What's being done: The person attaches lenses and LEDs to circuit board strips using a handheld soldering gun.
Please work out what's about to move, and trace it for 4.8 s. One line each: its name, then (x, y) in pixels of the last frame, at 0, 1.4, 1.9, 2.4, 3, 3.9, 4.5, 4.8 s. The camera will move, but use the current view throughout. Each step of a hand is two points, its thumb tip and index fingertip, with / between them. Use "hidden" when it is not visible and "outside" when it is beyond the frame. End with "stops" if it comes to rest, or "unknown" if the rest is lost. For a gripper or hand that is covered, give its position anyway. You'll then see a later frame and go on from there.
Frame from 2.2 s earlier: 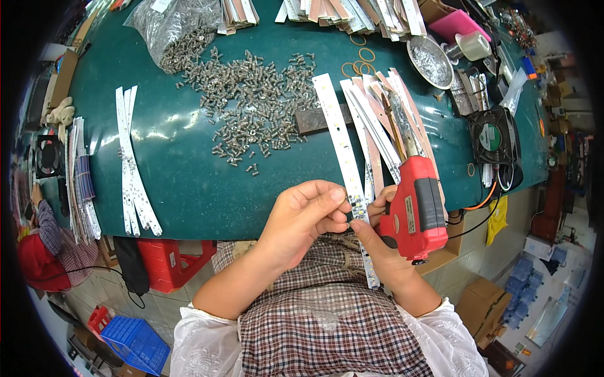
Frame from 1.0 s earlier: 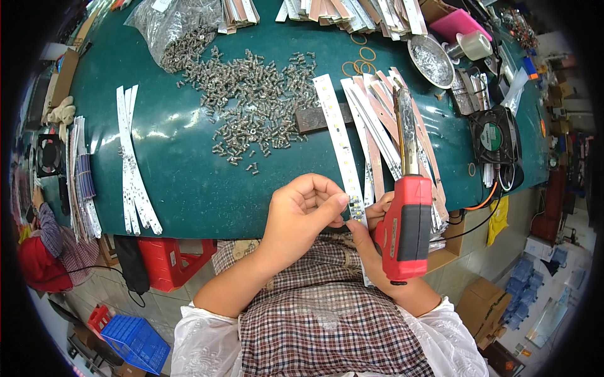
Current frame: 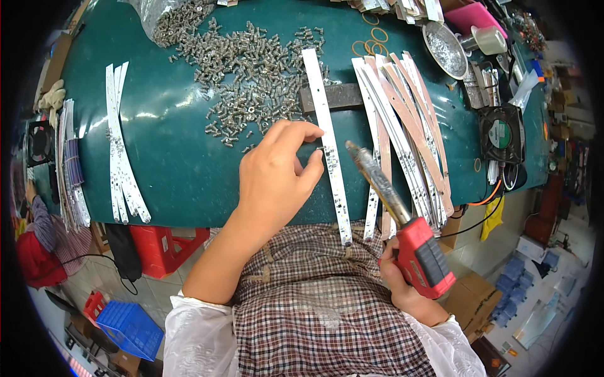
red soldering gun: (412, 236) (455, 223) (412, 153) (427, 138) (487, 166) (439, 183) (430, 184) (432, 182)
white LED circuit strip: (330, 149) (330, 147) (325, 133) (120, 142) hidden hidden hidden hidden
white LED circuit strip: hidden hidden hidden hidden (422, 146) (362, 163) (354, 164) (356, 166)
small metal component: hidden hidden hidden hidden hidden (328, 200) (348, 187) (349, 187)
left hand: (312, 151)/(312, 136) (316, 156)/(325, 139) (323, 168)/(323, 128) (125, 146)/(114, 119) (211, 155)/(202, 147) (323, 194)/(320, 187) (340, 180)/(344, 179) (341, 182)/(344, 177)
right hand: (378, 267)/(385, 249) (409, 241)/(413, 234) (390, 177)/(420, 158) (401, 167)/(428, 149) (422, 190)/(457, 168) (376, 213)/(404, 187) (366, 213)/(391, 184) (366, 213)/(396, 182)

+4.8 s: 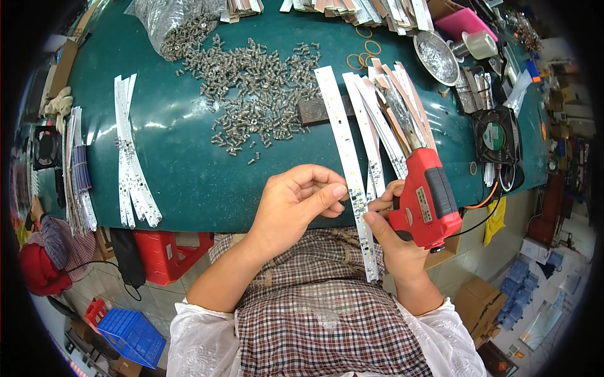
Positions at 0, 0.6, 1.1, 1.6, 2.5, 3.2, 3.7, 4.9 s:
red soldering gun: (425, 185) (421, 187) (412, 209) (419, 193) (392, 229) (407, 234) (438, 177) (419, 145)
white LED circuit strip: (352, 172) (352, 168) (348, 173) (347, 167) (329, 154) (329, 154) (330, 154) (131, 150)
small metal component: (346, 192) (346, 193) (344, 190) (342, 180) (323, 153) (322, 151) (323, 153) hidden
left hand: (338, 187)/(342, 183) (340, 188)/(341, 187) (337, 189)/(334, 184) (340, 177)/(339, 172) (314, 159)/(322, 146) (315, 157)/(323, 145) (316, 160)/(323, 147) (133, 153)/(120, 128)
right hand: (363, 216)/(391, 186) (361, 216)/(386, 188) (355, 221)/(379, 199) (365, 215)/(390, 192) (368, 256)/(370, 242) (378, 260)/(382, 249) (401, 195)/(424, 182) (392, 178)/(417, 158)

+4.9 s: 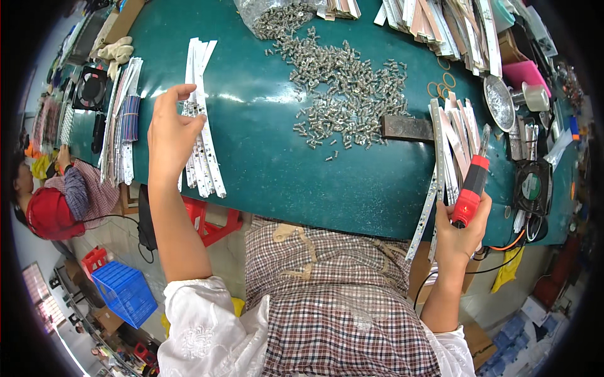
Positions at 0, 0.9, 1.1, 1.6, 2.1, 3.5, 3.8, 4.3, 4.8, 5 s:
red soldering gun: (473, 181) (532, 231) (520, 218) (486, 206) (476, 199) (474, 199) (475, 200) (476, 214) stops
white LED circuit strip: hidden (498, 190) (476, 188) (422, 181) (414, 184) stops
small metal component: hidden (335, 155) (351, 165) (396, 195) (406, 198) hidden hidden (408, 199) (409, 205) (407, 205)
left hand: (198, 117)/(190, 88) (331, 166)/(329, 153) (327, 162)/(324, 157) (392, 197)/(389, 187) (398, 193)/(401, 188) unknown
right hand: (443, 205)/(468, 192) (476, 227)/(512, 215) (465, 222)/(499, 208) (424, 231)/(456, 202) (420, 223)/(443, 195) (423, 221)/(444, 204) (424, 222)/(445, 204) (414, 230)/(443, 208) stops

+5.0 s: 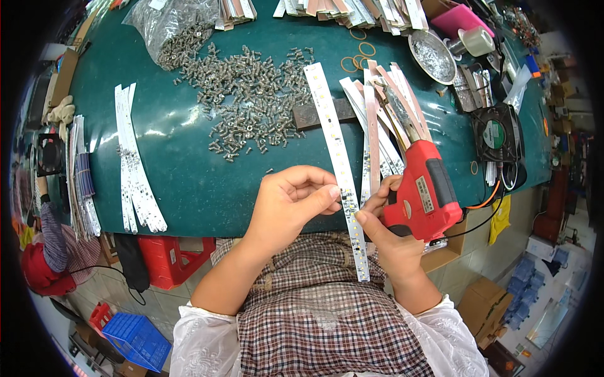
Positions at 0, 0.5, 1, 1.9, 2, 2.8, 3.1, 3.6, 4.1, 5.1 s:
red soldering gun: (424, 177) (427, 194) (401, 237) (393, 232) (393, 232) (397, 157) (399, 152) (471, 176) (481, 193) (432, 161)
white LED circuit strip: (343, 172) (331, 160) (323, 162) (323, 162) (324, 161) (325, 161) (330, 152) (145, 153) hidden hidden
white LED circuit strip: hidden hidden hidden hidden hidden hidden hidden (423, 166) (424, 189) (367, 176)
small metal component: (340, 192) (327, 170) (317, 159) (317, 159) (317, 159) hidden hidden hidden hidden hidden
small metal component: hidden hidden hidden hidden hidden hidden hidden (274, 162) (274, 162) (304, 177)
left hand: (333, 188)/(336, 182) (326, 165)/(324, 166) (310, 166)/(311, 156) (310, 165)/(317, 151) (310, 165)/(317, 152) (323, 175)/(324, 152) (330, 183)/(329, 147) (142, 152)/(126, 126) (168, 150)/(157, 141) (299, 178)/(292, 173)
right hand: (359, 215)/(386, 184) (363, 220)/(379, 199) (373, 264)/(376, 249) (367, 262)/(369, 247) (366, 263)/(370, 247) (376, 184)/(406, 161) (388, 179)/(409, 154) (421, 196)/(444, 178) (417, 212)/(452, 189) (371, 203)/(393, 174)

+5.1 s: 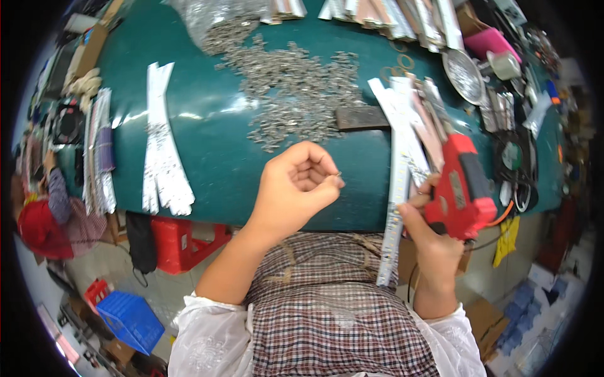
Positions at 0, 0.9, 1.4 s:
red soldering gun: (460, 174) (438, 168) (438, 171)
white LED circuit strip: (399, 182) (379, 174) (379, 175)
small metal component: (340, 176) (367, 195) (367, 195)
left hand: (337, 177)/(331, 171) (362, 190)/(364, 180) (364, 193)/(364, 185)
right hand: (401, 208)/(423, 183) (384, 198)/(403, 176) (383, 199)/(402, 176)

